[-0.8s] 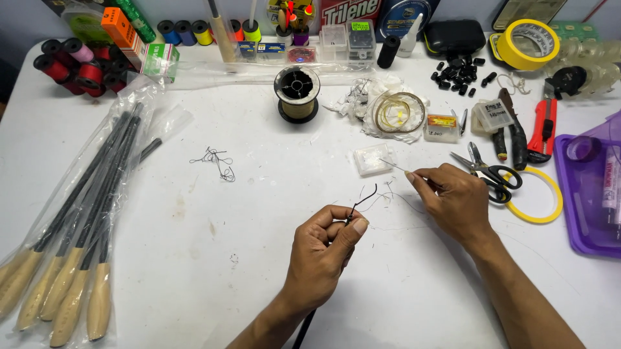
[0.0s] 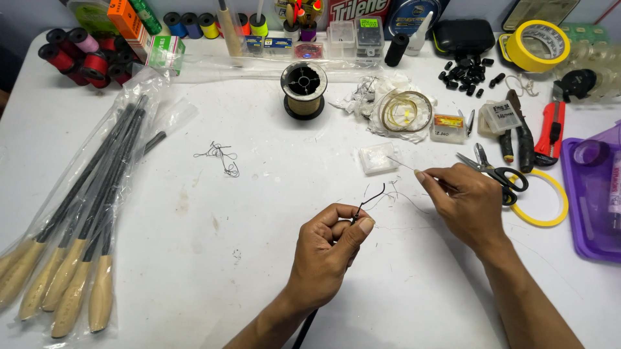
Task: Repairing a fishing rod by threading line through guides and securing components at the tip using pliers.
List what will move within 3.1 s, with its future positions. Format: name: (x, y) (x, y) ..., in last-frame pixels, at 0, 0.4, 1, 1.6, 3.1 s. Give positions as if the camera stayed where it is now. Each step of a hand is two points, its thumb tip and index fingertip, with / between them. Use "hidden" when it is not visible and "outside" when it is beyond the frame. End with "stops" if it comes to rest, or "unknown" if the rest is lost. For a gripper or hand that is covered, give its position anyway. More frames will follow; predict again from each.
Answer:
long thin metal needle: (405, 165) (412, 234) (391, 238) (393, 238) (444, 168)
right hand: (421, 174)/(424, 175) (445, 243)/(450, 245) (420, 250)/(423, 250) (424, 249)/(429, 249) (443, 154)/(458, 166)

